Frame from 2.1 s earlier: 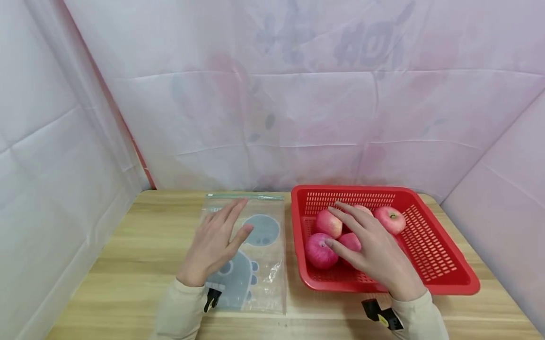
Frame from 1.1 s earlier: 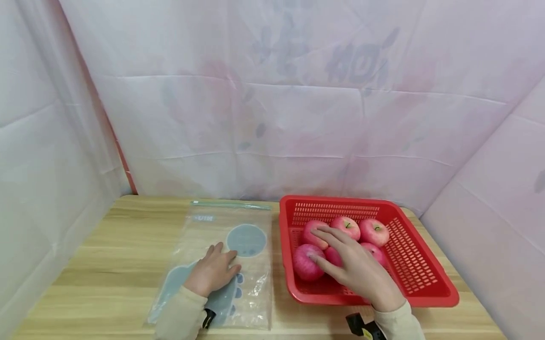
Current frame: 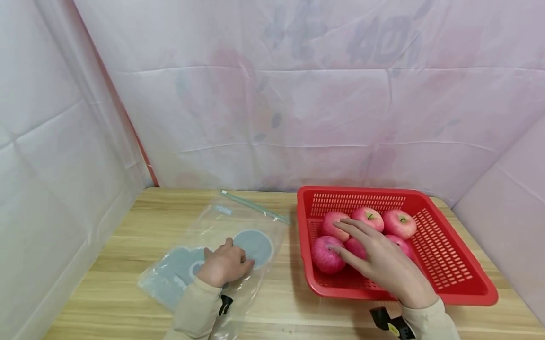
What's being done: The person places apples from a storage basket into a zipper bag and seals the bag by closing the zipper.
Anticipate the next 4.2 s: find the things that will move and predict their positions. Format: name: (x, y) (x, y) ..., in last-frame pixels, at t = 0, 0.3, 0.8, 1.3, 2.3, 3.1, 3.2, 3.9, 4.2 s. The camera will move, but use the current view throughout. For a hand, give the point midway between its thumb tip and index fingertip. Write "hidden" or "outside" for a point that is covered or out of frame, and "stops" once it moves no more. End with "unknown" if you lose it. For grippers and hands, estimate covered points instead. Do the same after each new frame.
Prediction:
clear zipper bag with blue print: (218, 259) (216, 259) (213, 257) (211, 257) (196, 259) (195, 256) (195, 256) (194, 257) (204, 254)
left hand: (256, 269) (258, 258) (253, 268) (264, 262) (255, 269) (264, 273) (263, 272) (260, 261) (269, 248)

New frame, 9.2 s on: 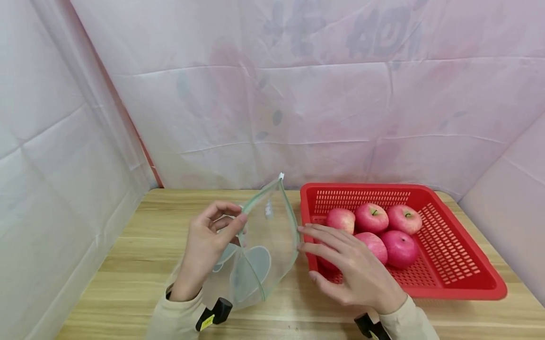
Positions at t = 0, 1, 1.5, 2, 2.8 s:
clear zipper bag with blue print: (252, 247) (243, 248) stops
right hand: (313, 262) (343, 239) (360, 231) (370, 228) (348, 210)

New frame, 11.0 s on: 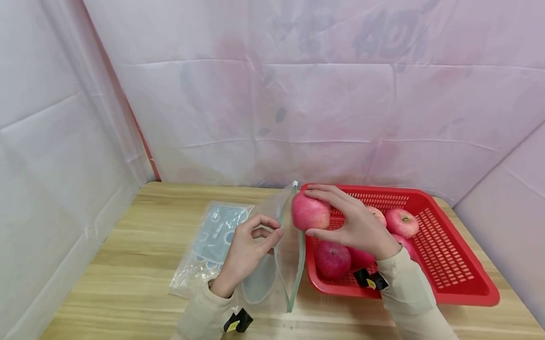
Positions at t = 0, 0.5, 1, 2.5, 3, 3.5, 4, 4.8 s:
pink-yellow apple: (311, 212) (307, 219) (306, 223) (226, 249) stops
right hand: (315, 215) (311, 222) (309, 226) (316, 227) (327, 226) (324, 240) (326, 252) (334, 263)

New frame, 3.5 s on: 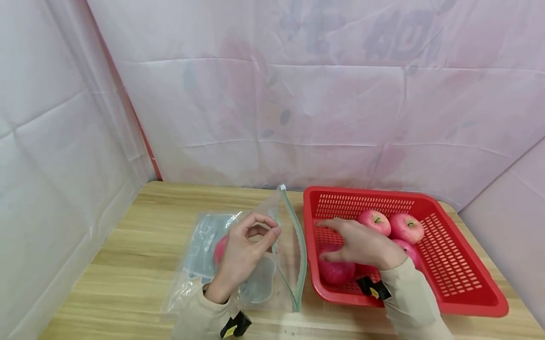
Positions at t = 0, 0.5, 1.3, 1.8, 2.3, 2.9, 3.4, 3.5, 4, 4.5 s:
streaked magenta apple: (336, 265) (336, 265) (334, 262) (333, 256) (332, 253) (332, 250) (330, 243) (330, 241) (328, 235) (329, 231)
right hand: (327, 244) (328, 257) (336, 268) (333, 261) (331, 258) (330, 255) (330, 243) (331, 241) (331, 235) (331, 231)

